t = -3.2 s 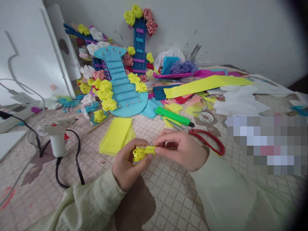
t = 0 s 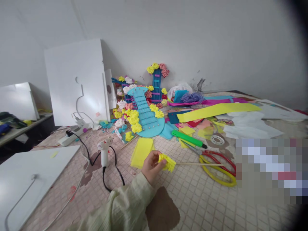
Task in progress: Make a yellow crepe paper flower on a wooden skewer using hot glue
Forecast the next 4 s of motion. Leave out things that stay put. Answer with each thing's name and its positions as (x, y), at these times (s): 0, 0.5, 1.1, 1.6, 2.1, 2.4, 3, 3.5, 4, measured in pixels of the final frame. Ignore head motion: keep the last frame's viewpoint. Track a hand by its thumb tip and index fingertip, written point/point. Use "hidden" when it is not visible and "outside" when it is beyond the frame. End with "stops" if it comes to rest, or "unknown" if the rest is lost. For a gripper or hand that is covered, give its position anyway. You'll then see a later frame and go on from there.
yellow crepe paper flower: (167, 162) (169, 163) (175, 148) (167, 152) (167, 154) (166, 155) (165, 156) (168, 158) (169, 157)
left hand: (167, 160)/(162, 157) (168, 161)/(163, 156) (176, 150)/(171, 144) (168, 153)/(164, 148) (168, 155)/(167, 151) (166, 155)/(167, 151) (168, 156)/(168, 153) stops

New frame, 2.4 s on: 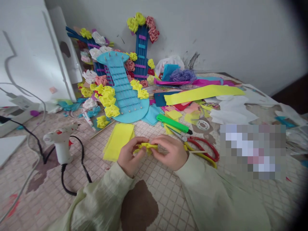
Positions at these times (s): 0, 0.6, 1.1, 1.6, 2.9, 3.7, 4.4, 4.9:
yellow crepe paper flower: (146, 148) (145, 149) (149, 151) (149, 151) (149, 149) (150, 149) (148, 154) (148, 154)

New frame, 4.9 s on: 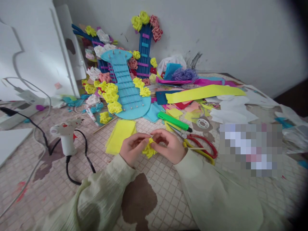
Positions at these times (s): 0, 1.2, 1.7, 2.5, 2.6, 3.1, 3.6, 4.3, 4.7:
yellow crepe paper flower: (149, 148) (147, 142) (148, 143) (150, 146) (149, 146) (148, 146) (152, 142) (153, 144) (154, 145)
left hand: (150, 141)/(150, 139) (149, 143)/(151, 135) (147, 139)/(147, 139) (148, 140)/(148, 141) (148, 140)/(148, 140) (147, 140)/(150, 139) (152, 144)/(149, 130) (152, 143)/(151, 136) (154, 146)/(151, 135)
right hand: (152, 145)/(151, 136) (155, 142)/(151, 138) (154, 141)/(150, 139) (155, 144)/(151, 143) (155, 144)/(151, 144) (153, 143)/(149, 143) (156, 137)/(154, 135) (155, 140)/(154, 139) (156, 135)/(155, 138)

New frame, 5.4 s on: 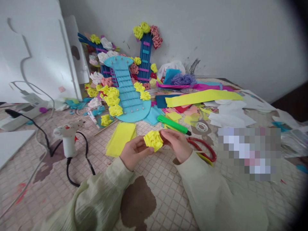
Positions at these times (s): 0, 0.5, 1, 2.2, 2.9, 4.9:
yellow crepe paper flower: (154, 141) (148, 150) (147, 148) (147, 148) (149, 148) (159, 132)
left hand: (155, 149)/(152, 140) (152, 144)/(152, 141) (151, 149)/(152, 139) (148, 145)/(150, 140) (151, 146)/(154, 137) (70, 121)/outside
right hand: (161, 132)/(158, 135) (152, 147)/(151, 144) (152, 148)/(151, 142) (152, 147)/(152, 147) (153, 144)/(152, 143) (166, 128)/(164, 131)

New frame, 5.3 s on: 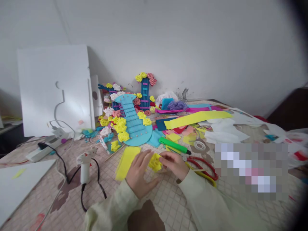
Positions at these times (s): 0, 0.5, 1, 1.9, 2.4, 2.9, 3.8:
yellow crepe paper flower: (155, 162) (154, 165) (153, 168) (138, 194) outside (130, 185) (141, 154)
white hot glue gun: (85, 165) (85, 165) (85, 165) (85, 165) (87, 160) (141, 131) (178, 153)
right hand: (159, 159)/(159, 159) (158, 162)/(156, 156) (163, 158)/(161, 154) (110, 173)/(122, 185) (80, 166)/(87, 165) (139, 135)/(135, 136) (178, 162)/(174, 165)

